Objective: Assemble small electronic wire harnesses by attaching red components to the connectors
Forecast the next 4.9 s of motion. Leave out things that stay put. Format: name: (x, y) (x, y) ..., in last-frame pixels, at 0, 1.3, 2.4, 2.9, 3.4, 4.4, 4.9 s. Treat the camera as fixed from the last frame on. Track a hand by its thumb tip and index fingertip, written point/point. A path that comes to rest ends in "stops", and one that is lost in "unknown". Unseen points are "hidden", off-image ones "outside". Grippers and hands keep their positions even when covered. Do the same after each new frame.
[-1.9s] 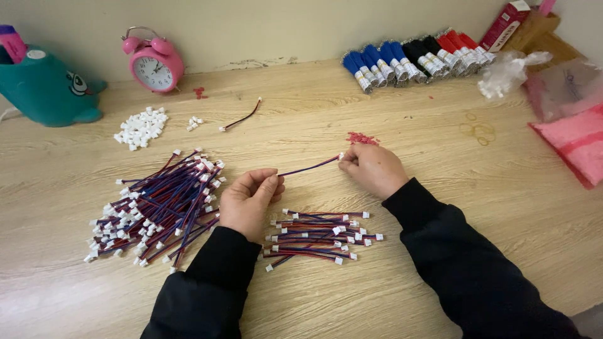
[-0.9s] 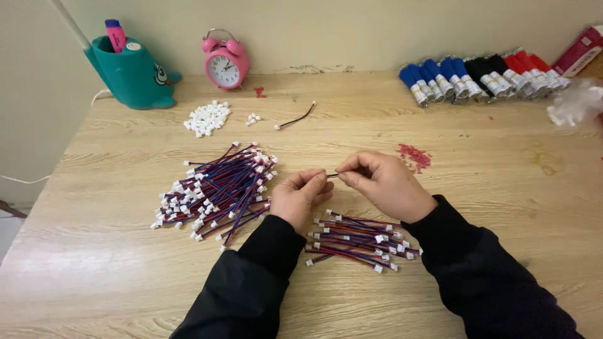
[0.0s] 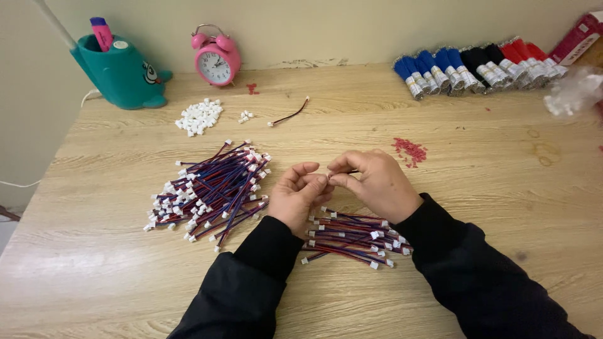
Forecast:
red and blue wire with white connectors: (352, 171) (355, 173) (355, 173) (340, 175) (311, 137) (296, 125) (329, 163)
tiny red component: (329, 177) (327, 175) (328, 174) (315, 171) (303, 169) (320, 175) (329, 179)
left hand: (324, 178)/(317, 168) (321, 176)/(316, 161) (319, 175)/(315, 161) (323, 178)/(322, 167) (270, 150)/(271, 142) (253, 145)/(255, 138) (312, 167)/(312, 161)
right hand: (331, 179)/(328, 173) (337, 177)/(330, 173) (336, 180)/(329, 172) (341, 165)/(335, 162) (366, 139)/(364, 133) (298, 169)/(304, 165) (334, 183)/(329, 171)

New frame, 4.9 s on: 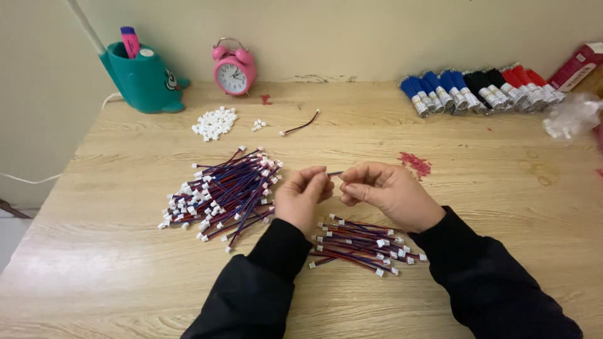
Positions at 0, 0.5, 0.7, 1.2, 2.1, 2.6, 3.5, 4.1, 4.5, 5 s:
red and blue wire with white connectors: (339, 172) (363, 180) (365, 180) (367, 183) (369, 188) (368, 182) hidden hidden hidden hidden
red and blue wire with white connectors: hidden hidden hidden hidden hidden hidden (361, 204) (357, 191) stops
left hand: (323, 175)/(323, 170) (333, 183)/(327, 170) (333, 183)/(327, 169) (337, 186)/(332, 171) (337, 187)/(330, 170) (332, 180)/(326, 159) (351, 200)/(353, 194) (328, 189)/(327, 182) stops
right hand: (345, 190)/(341, 178) (349, 182)/(344, 176) (345, 181)/(343, 178) (345, 182)/(342, 181) (350, 188)/(347, 185) (352, 180)/(346, 176) (371, 207)/(372, 207) (420, 184)/(420, 179) (422, 183)/(418, 176) (397, 192)/(400, 191)

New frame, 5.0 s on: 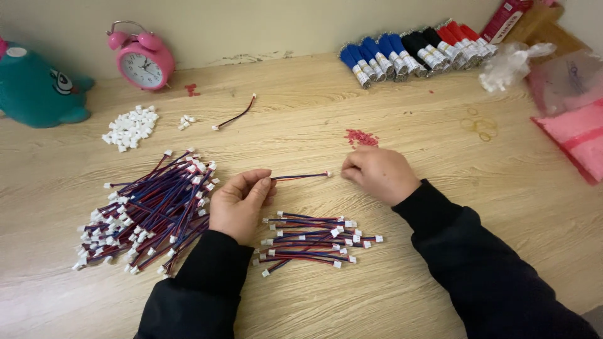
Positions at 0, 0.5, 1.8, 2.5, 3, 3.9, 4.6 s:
red and blue wire with white connectors: (299, 176) (298, 172) (301, 164) (299, 171) (300, 175) (267, 167) (310, 221)
left hand: (268, 181)/(268, 173) (268, 178)/(269, 170) (264, 175)/(259, 166) (270, 181)/(263, 166) (268, 182)/(260, 166) (236, 175)/(227, 153) (265, 237)/(268, 216)
right hand: (344, 173)/(348, 171) (339, 163)/(341, 159) (272, 181)/(268, 173) (271, 183)/(276, 177) (266, 186)/(268, 183) (289, 172)/(281, 166) (313, 227)/(318, 220)

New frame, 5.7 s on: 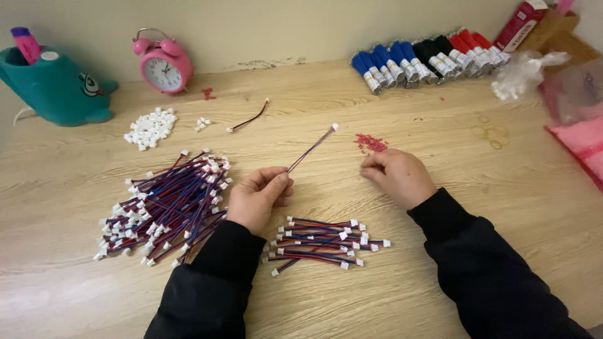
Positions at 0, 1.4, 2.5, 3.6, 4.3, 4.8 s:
red and blue wire with white connectors: (312, 149) (320, 158) (311, 170) (316, 181) (317, 227) (325, 222)
left hand: (285, 176)/(285, 171) (285, 176)/(285, 171) (286, 180)/(280, 165) (291, 184)/(286, 166) (240, 196)/(238, 179) (288, 192)/(290, 189)
right hand: (363, 172)/(362, 166) (335, 175)/(328, 167) (286, 182)/(288, 179) (296, 190)/(293, 184) (311, 222)/(318, 218) (349, 190)/(349, 185)

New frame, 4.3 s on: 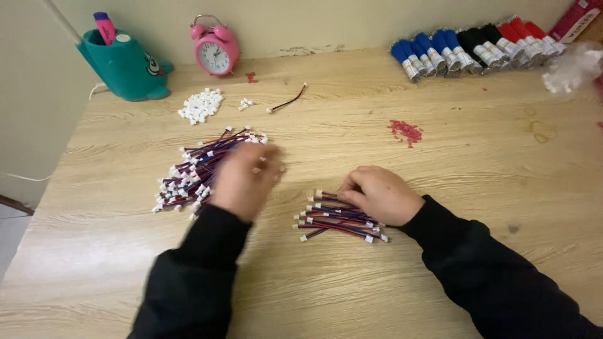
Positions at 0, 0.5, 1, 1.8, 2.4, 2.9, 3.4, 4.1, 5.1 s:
red and blue wire with white connectors: hidden (350, 169) (351, 141) (345, 147) (327, 156) (328, 152) (339, 154) (345, 156) (354, 196)
left hand: (278, 166)/(278, 150) (321, 168)/(323, 166) (322, 160)/(325, 160) (319, 159)/(318, 159) (312, 158)/(314, 156) (315, 157)/(309, 149) (317, 161)/(311, 149) (312, 159)/(307, 143) (217, 150)/(210, 134)
right hand: (341, 196)/(348, 194) (380, 167)/(381, 164) (399, 138)/(403, 132) (394, 123)/(398, 120) (325, 154)/(323, 148) (320, 155)/(312, 142) (319, 161)/(318, 148) (326, 157)/(320, 157) (349, 196)/(358, 194)

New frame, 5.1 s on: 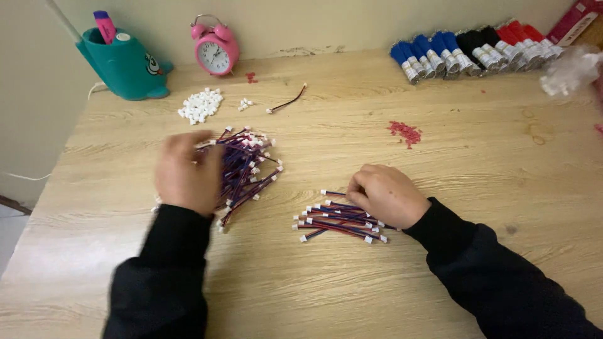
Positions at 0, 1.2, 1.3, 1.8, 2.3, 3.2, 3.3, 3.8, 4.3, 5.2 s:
red and blue wire with white connectors: hidden (350, 169) (351, 167) (351, 166) (326, 154) (343, 152) (342, 151) (344, 162) (347, 160) (336, 205)
left hand: (217, 150)/(210, 133) (320, 167)/(324, 162) (320, 166)/(324, 162) (320, 165)/(322, 162) (308, 158)/(308, 148) (318, 163)/(314, 149) (318, 163)/(314, 149) (316, 164)/(312, 149) (319, 164)/(317, 147) (275, 173)/(277, 160)
right hand: (348, 196)/(357, 194) (390, 135)/(388, 131) (383, 140)/(385, 136) (381, 122)/(385, 123) (327, 165)/(323, 150) (320, 159)/(320, 155) (321, 161)/(325, 151) (320, 163)/(321, 164) (328, 162)/(325, 160) (338, 201)/(343, 199)

